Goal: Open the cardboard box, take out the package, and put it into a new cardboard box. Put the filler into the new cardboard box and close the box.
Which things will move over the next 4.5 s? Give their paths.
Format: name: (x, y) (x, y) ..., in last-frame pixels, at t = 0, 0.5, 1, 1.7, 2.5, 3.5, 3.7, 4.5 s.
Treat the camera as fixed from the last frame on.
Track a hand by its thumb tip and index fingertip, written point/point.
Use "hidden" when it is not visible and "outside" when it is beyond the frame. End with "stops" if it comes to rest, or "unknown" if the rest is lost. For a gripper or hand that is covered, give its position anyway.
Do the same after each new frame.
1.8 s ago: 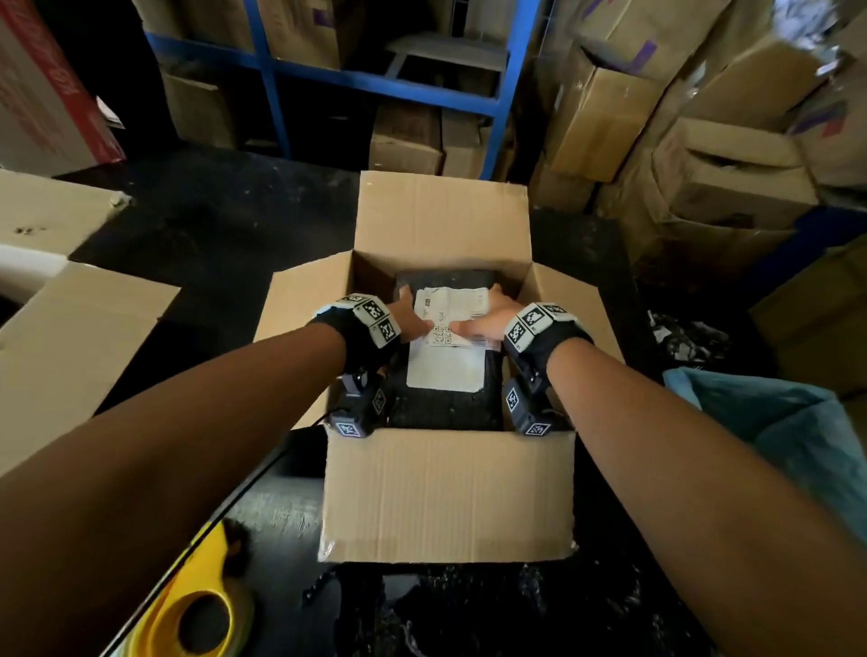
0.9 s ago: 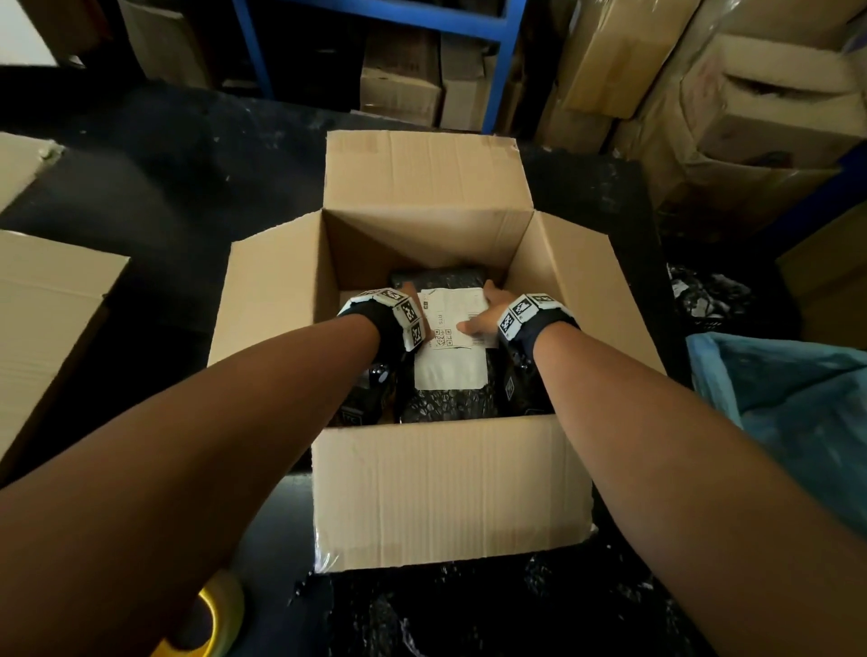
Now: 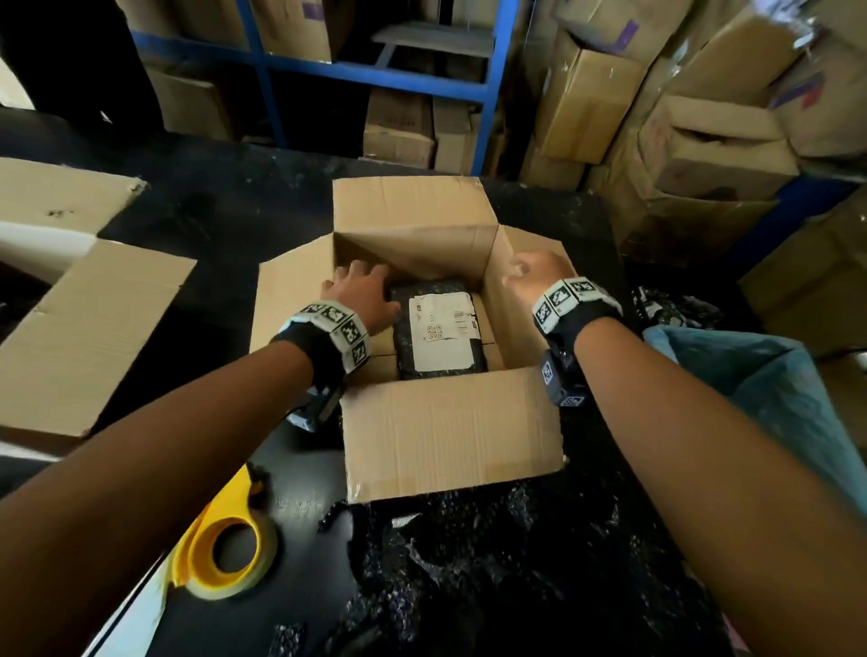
brown cardboard box: (427, 339) (425, 339) (422, 346) (431, 356) stops
bunch of black bubble wrap filler: (474, 576) (474, 576) (474, 576) (474, 576) (474, 543) (450, 214) (442, 161) (436, 128)
left hand: (397, 304)/(385, 270) (388, 366)/(364, 320) (371, 358)/(351, 318) outside/(420, 564) (429, 623)/(434, 568) (369, 270)/(375, 219) (346, 202)/(338, 140) (377, 128)/(376, 86)
right hand: (505, 279)/(511, 267) (542, 356)/(536, 306) (533, 362)/(544, 336) (545, 654)/(566, 543) (549, 590)/(550, 538) (528, 208)/(528, 187) (516, 128)/(517, 129) (473, 116)/(477, 85)

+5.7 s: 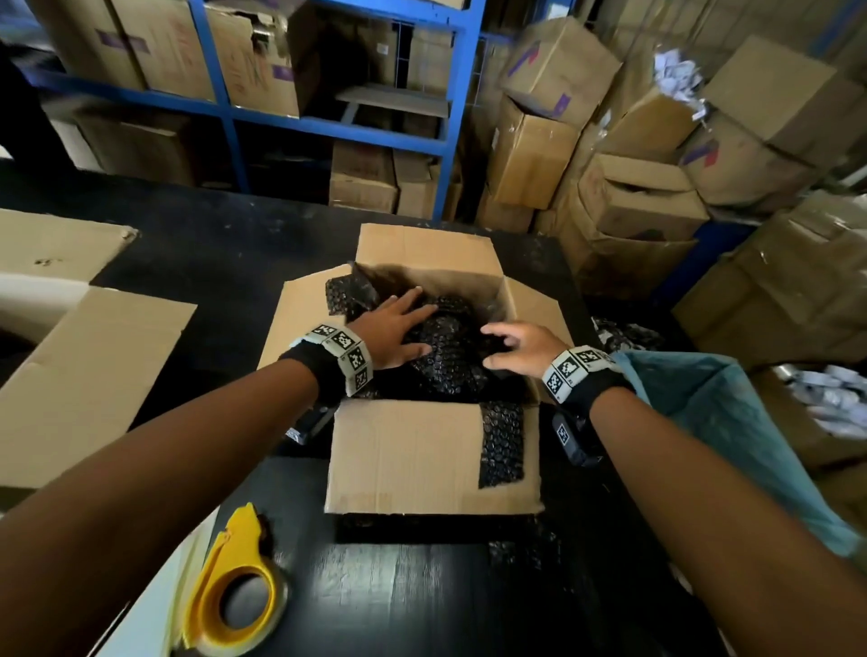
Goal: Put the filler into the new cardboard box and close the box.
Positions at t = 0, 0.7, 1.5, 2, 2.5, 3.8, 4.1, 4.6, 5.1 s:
small black bubble wrap scraps: (526, 549) (526, 549) (526, 549) (526, 549) (526, 549) (526, 549) (489, 558) (506, 553) (512, 560)
left hand: (427, 347)/(433, 304) (383, 349)/(397, 331) (411, 382)/(403, 369) (489, 410)/(490, 382) (545, 590)/(524, 538) (458, 510)/(402, 484) (435, 510)/(422, 494) (482, 565)/(462, 532) (466, 569)/(458, 540)
right hand: (483, 360)/(479, 328) (478, 350)/(478, 341) (456, 390)/(470, 385) (559, 379)/(546, 370) outside/(631, 596) (494, 558)/(501, 507) (514, 526)/(514, 512) (532, 496)/(532, 450) (532, 513)/(538, 501)

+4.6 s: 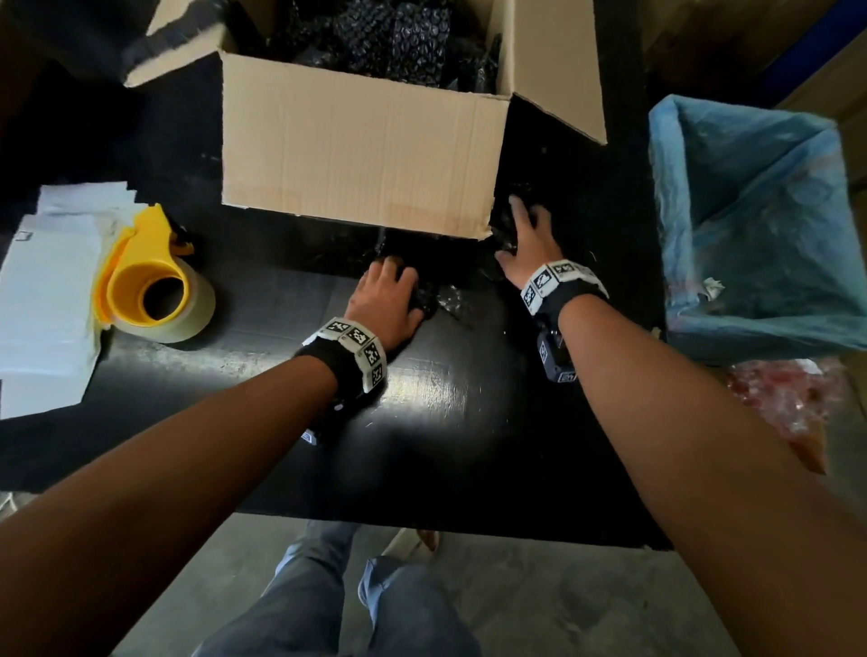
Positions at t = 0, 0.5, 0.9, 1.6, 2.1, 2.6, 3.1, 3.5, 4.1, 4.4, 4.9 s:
bunch of black bubble wrap filler: (383, 43) (383, 43) (383, 43) (383, 43) (383, 43) (383, 43) (370, 12) (335, 3) outside outside outside
small black bubble wrap scraps: (447, 291) (449, 294) (452, 309) (453, 245) outside (391, 18) hidden hidden hidden hidden hidden
left hand: (425, 309)/(410, 277) (407, 309)/(403, 284) (400, 340)/(393, 286) (407, 243)/(404, 248) outside outside (331, 26)/outside (247, 30)/(210, 30) outside (369, 36)/(357, 27) outside
right hand: (500, 254)/(510, 202) (495, 269)/(506, 260) (508, 317)/(518, 314) (516, 201)/(507, 219) outside outside (415, 48)/(414, 40) (395, 24)/(392, 6) (450, 15)/(443, 29) (456, 17)/(463, 57) (498, 48)/(489, 57)

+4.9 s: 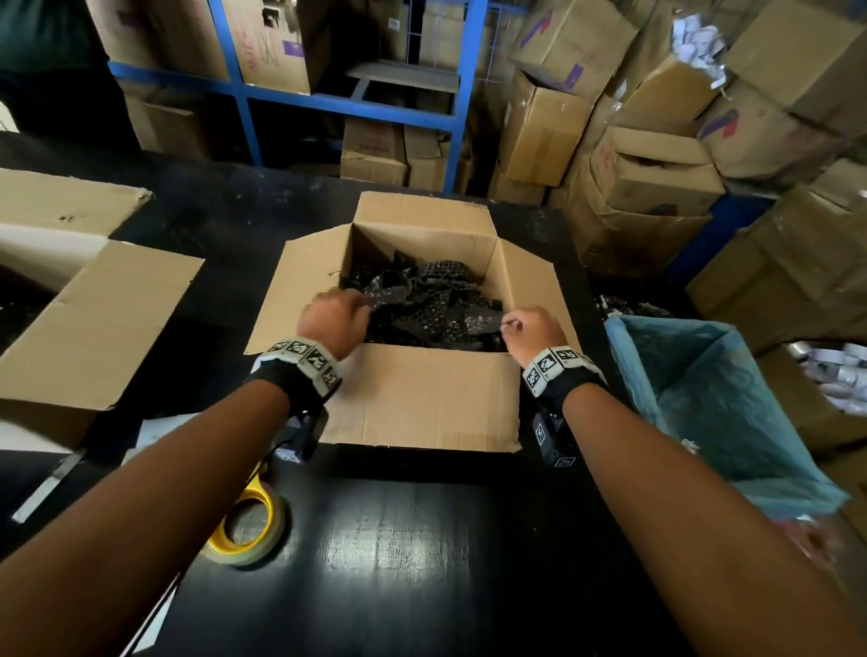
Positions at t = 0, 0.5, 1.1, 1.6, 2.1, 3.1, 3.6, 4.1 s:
brown cardboard box: (420, 325) (423, 329) (432, 326) (422, 331) (423, 315) (424, 313) (421, 352) (434, 343)
left hand: (367, 306)/(363, 300) (309, 336)/(287, 317) (388, 297)/(388, 261) (326, 376)/(379, 346) (336, 329)/(339, 315) (361, 331)/(347, 304) (360, 355)/(341, 328) (382, 313)/(362, 264)
right hand: (509, 323)/(502, 324) (539, 343)/(564, 349) (545, 273)/(549, 251) (486, 380)/(479, 343) (525, 317)/(518, 324) (473, 340)/(494, 313) (493, 349)/(507, 338) (498, 316)/(507, 294)

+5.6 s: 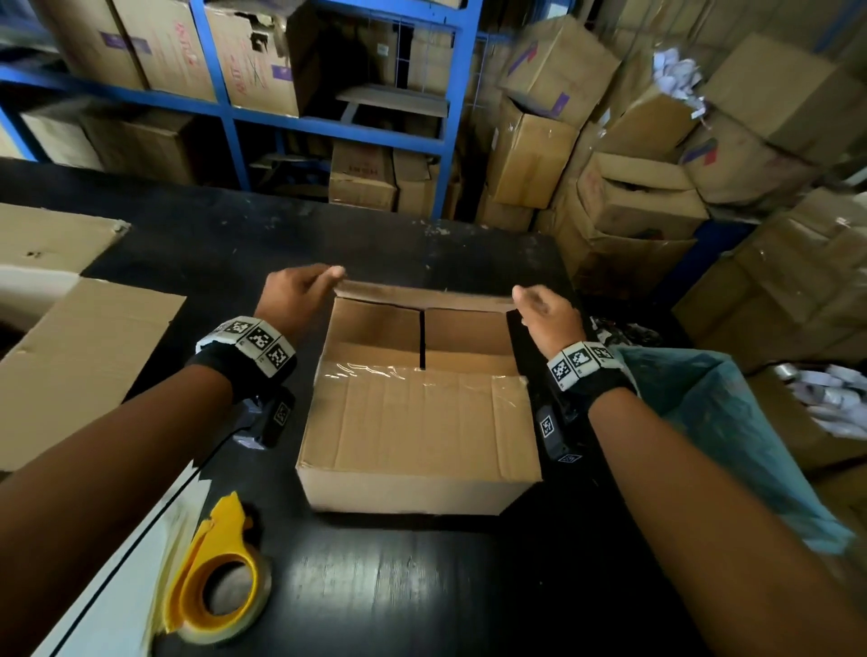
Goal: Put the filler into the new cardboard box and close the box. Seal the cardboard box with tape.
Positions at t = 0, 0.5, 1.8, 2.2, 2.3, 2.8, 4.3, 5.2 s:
brown cardboard box: (420, 400) (418, 411) (417, 420) stops
yellow tape dispenser: (217, 576) (217, 576) hidden hidden hidden (267, 477) (366, 343) (365, 346)
left hand: (339, 269)/(343, 274) (345, 377)/(346, 365) unknown
right hand: (512, 290)/(511, 297) (490, 377)/(492, 381) unknown

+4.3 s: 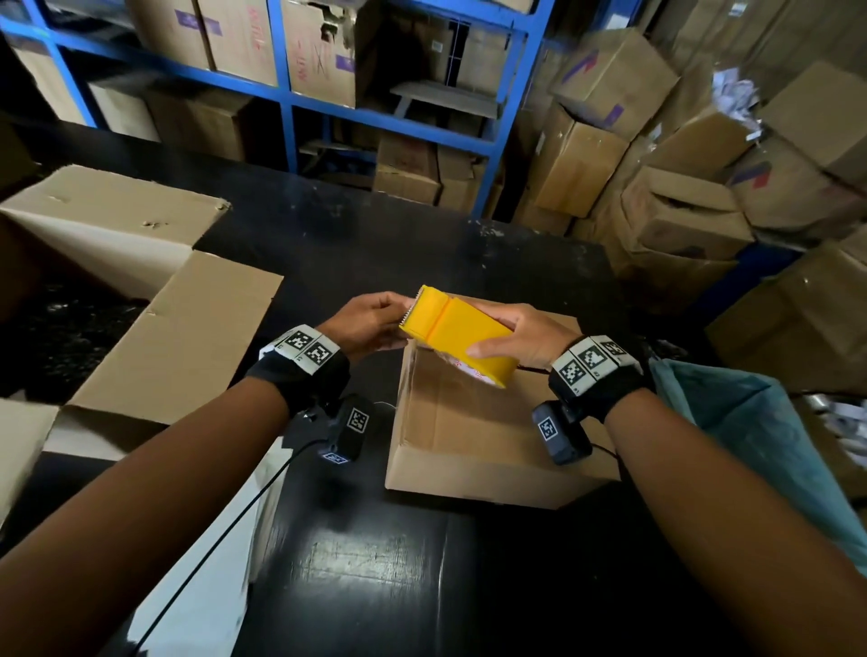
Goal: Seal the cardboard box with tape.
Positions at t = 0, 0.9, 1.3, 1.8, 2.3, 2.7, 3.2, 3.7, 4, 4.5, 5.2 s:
brown cardboard box: (494, 406) (494, 406) (494, 406) (494, 406) (494, 406) (494, 406) (494, 406) (505, 410) (507, 414) (511, 414) (520, 410)
yellow tape dispenser: (461, 336) (467, 342) (470, 342) (493, 348) (523, 355) (520, 357) (511, 359) (517, 361) (526, 361) (582, 366) (641, 372)
left hand: (411, 305)/(418, 311) (401, 329)/(408, 337) (409, 327)/(409, 341) (394, 330)/(394, 345) (393, 332)/(395, 344) (406, 347)/(405, 366) (440, 375)/(432, 344) (467, 387)/(456, 347) (476, 391)/(459, 349) (474, 392)/(465, 352) (545, 408)/(518, 363)
right hand: (461, 352)/(452, 303) (456, 327)/(450, 304) (456, 325)/(449, 304) (476, 327)/(474, 311) (507, 335)/(505, 326) (505, 338)/(504, 328) (506, 335)/(499, 334) (511, 339)/(497, 328) (517, 338)/(501, 323) (576, 343)/(559, 330) (636, 348)/(622, 336)

